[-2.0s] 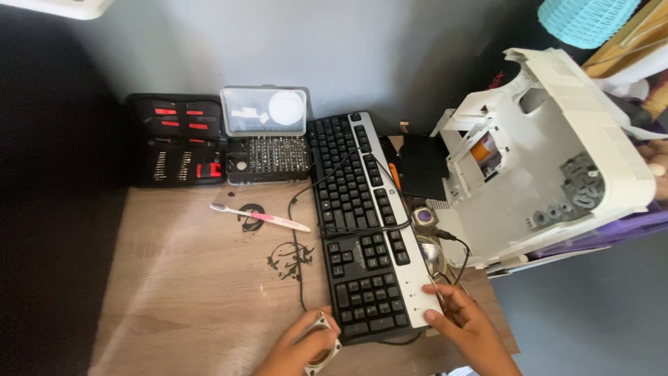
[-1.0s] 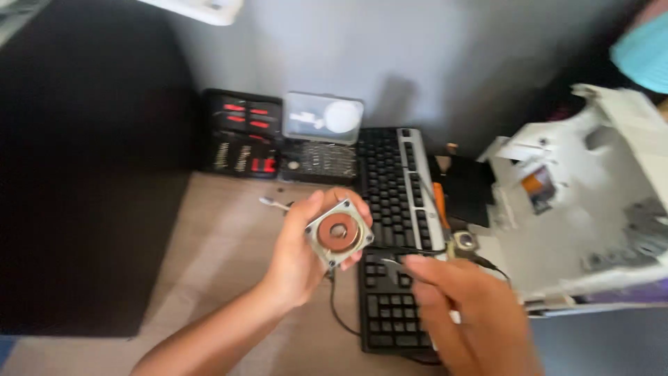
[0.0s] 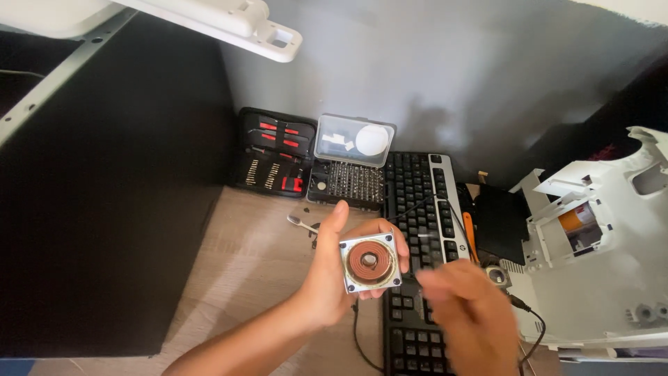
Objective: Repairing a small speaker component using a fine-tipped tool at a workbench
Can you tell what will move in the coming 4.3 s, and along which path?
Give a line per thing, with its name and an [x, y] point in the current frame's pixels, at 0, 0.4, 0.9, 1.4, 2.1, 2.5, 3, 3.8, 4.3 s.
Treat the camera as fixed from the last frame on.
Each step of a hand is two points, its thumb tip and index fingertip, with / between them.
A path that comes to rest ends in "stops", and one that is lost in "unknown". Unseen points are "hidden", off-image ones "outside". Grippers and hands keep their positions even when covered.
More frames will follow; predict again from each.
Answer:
small square speaker with copper-brown center: [369, 262] [372, 265] [386, 284] [386, 288] [386, 289] [390, 290] [392, 292] [396, 279] [394, 280]
thin double-ended metal spudger: [475, 309] [487, 300] [453, 326] [437, 330] [436, 329] [441, 339] [443, 339] [501, 313] [505, 311]
left hand: [347, 202]/[399, 255] [355, 202]/[403, 258] [367, 222]/[409, 268] [373, 220]/[411, 283] [375, 220]/[406, 288] [381, 223]/[416, 274] [389, 225]/[413, 285] [393, 250]/[424, 265] [396, 227]/[421, 270]
right hand: [437, 288]/[417, 275] [494, 332]/[473, 277] [444, 318]/[424, 309] [417, 316]/[399, 314] [419, 315]/[401, 314] [426, 329]/[399, 321] [416, 321]/[402, 318] [478, 309]/[454, 292] [493, 307]/[471, 291]

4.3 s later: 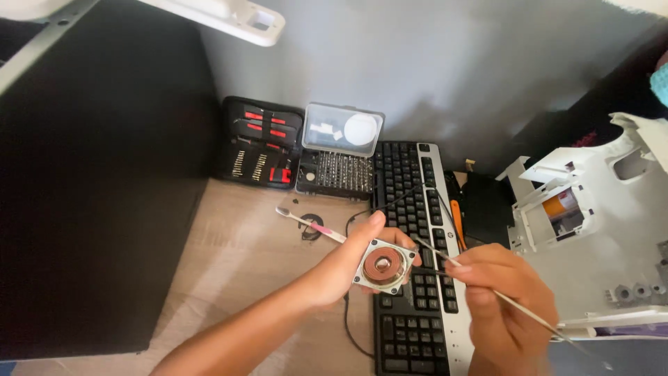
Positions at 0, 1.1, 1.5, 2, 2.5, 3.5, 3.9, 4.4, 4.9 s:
small square speaker with copper-brown center: [383, 265] [380, 263] [373, 251] [369, 249] [367, 244] [374, 260] [369, 262] [358, 255] [357, 249]
thin double-ended metal spudger: [491, 290] [446, 304] [422, 321] [423, 317] [443, 311] [435, 323] [440, 321] [425, 319] [442, 311]
left hand: [384, 213]/[409, 254] [382, 220]/[409, 250] [370, 210]/[398, 240] [366, 211]/[390, 234] [363, 206]/[389, 228] [374, 223]/[398, 243] [353, 243]/[394, 254] [332, 239]/[379, 238] [334, 231]/[378, 229]
right hand: [479, 287]/[457, 272] [418, 301]/[399, 288] [394, 303]/[385, 291] [396, 299]/[397, 294] [421, 283]/[400, 292] [404, 300]/[402, 283] [416, 303]/[408, 291] [404, 302]/[398, 285] [426, 298]/[415, 281]

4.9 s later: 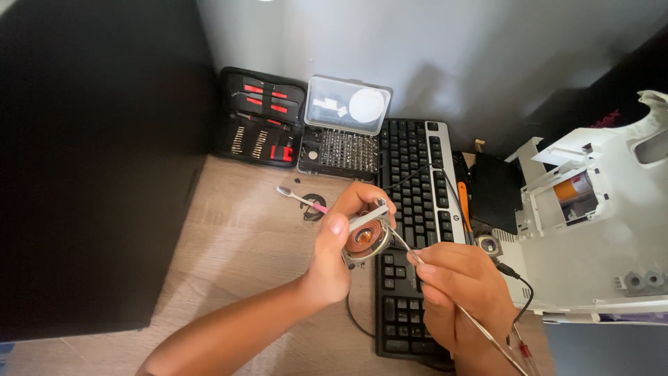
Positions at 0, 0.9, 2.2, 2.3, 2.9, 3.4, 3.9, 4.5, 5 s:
small square speaker with copper-brown center: [365, 236] [385, 252] [395, 242] [396, 242] [389, 255] [387, 254] [388, 244] stops
thin double-ended metal spudger: [454, 303] [485, 282] [496, 290] [478, 277] [433, 285] [425, 273] [436, 268] [432, 274] [436, 280]
left hand: [341, 217]/[387, 215] [376, 206]/[415, 245] [383, 206]/[410, 217] [384, 212]/[414, 220] [400, 221]/[400, 228] [395, 213]/[395, 241] [379, 199]/[396, 230] [384, 205]/[397, 227] [387, 207]/[394, 232]
right hand: [437, 289]/[426, 270] [475, 280]/[445, 266] [489, 278]/[447, 283] [460, 260]/[429, 250] [402, 245]/[405, 239] [410, 243]/[403, 242] [404, 236]/[402, 232] [393, 245]/[396, 245] [402, 243]/[400, 243]

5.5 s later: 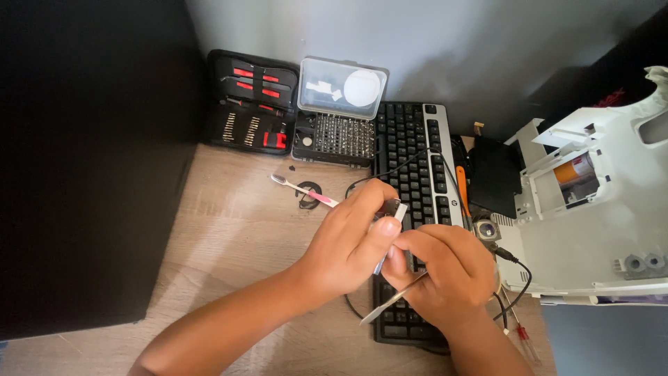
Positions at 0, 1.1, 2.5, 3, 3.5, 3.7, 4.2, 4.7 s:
small square speaker with copper-brown center: [389, 240] [369, 225] [356, 233] [358, 233] [369, 238] stops
thin double-ended metal spudger: [426, 275] [509, 275] [449, 284] [446, 288] [463, 289] [468, 292] [474, 294] [466, 297]
left hand: [391, 218]/[393, 208] [339, 164]/[395, 216] [330, 210]/[382, 213] [333, 212]/[382, 215] [376, 182]/[399, 229] [380, 183]/[402, 237] stops
right hand: [397, 248]/[401, 241] [541, 259]/[459, 239] [436, 249]/[407, 268] [422, 249]/[402, 267] [448, 274]/[422, 282] [443, 269]/[421, 284] [440, 262]/[427, 281] [425, 261]/[412, 282]

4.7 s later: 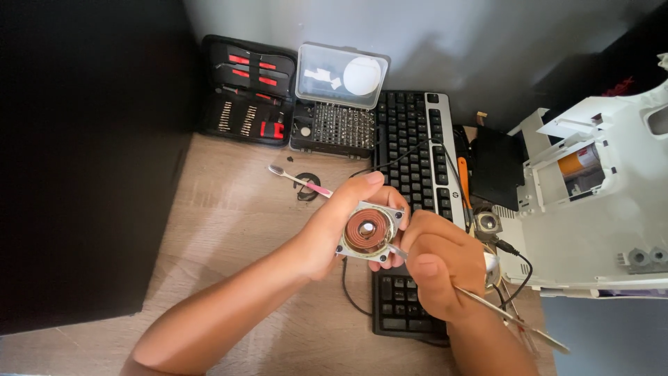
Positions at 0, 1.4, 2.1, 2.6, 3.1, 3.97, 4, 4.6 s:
small square speaker with copper-brown center: [368, 231] [325, 242] [327, 245] [326, 242] [332, 251] stops
thin double-ended metal spudger: [468, 294] [376, 281] [372, 281] [373, 286] [367, 289] stops
left hand: [382, 174]/[401, 227] [318, 209]/[343, 237] [326, 219]/[346, 239] [325, 216]/[344, 236] [335, 226]/[352, 246] stops
right hand: [426, 256]/[411, 277] [356, 282]/[354, 276] [357, 278]/[359, 278] [354, 281]/[357, 284] [348, 287]/[343, 287] [350, 287]/[346, 290] stops

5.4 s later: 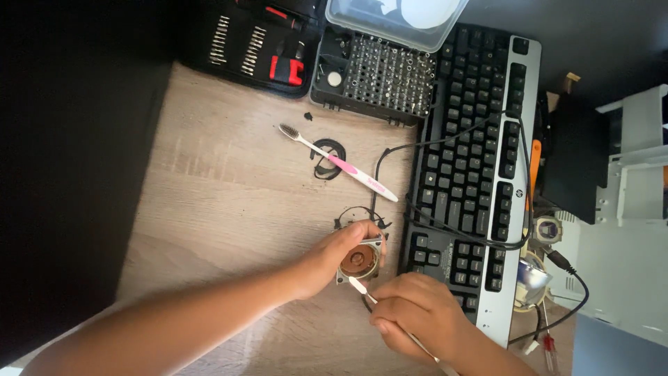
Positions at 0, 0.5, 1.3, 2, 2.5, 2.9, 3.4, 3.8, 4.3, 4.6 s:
thin double-ended metal spudger: [403, 329] [403, 330] [400, 331] [397, 328] [395, 330] [418, 326] [417, 313] [423, 321] [438, 313] [445, 297]
left hand: [362, 226]/[381, 246] [363, 227]/[381, 250] [362, 225]/[382, 250] [362, 229]/[383, 257] [366, 240]/[385, 256] [356, 224]/[382, 253] [356, 223]/[381, 260] [355, 221]/[382, 267] [363, 241]/[391, 247] [366, 226]/[401, 266]
right hand: [382, 318]/[376, 317] [380, 316]/[376, 319] [379, 320]/[374, 320] [375, 321]/[368, 315] [374, 321]/[368, 318] [400, 325]/[390, 320] [398, 307]/[394, 304] [406, 321]/[390, 300] [407, 294]/[395, 279] [415, 285]/[402, 272]

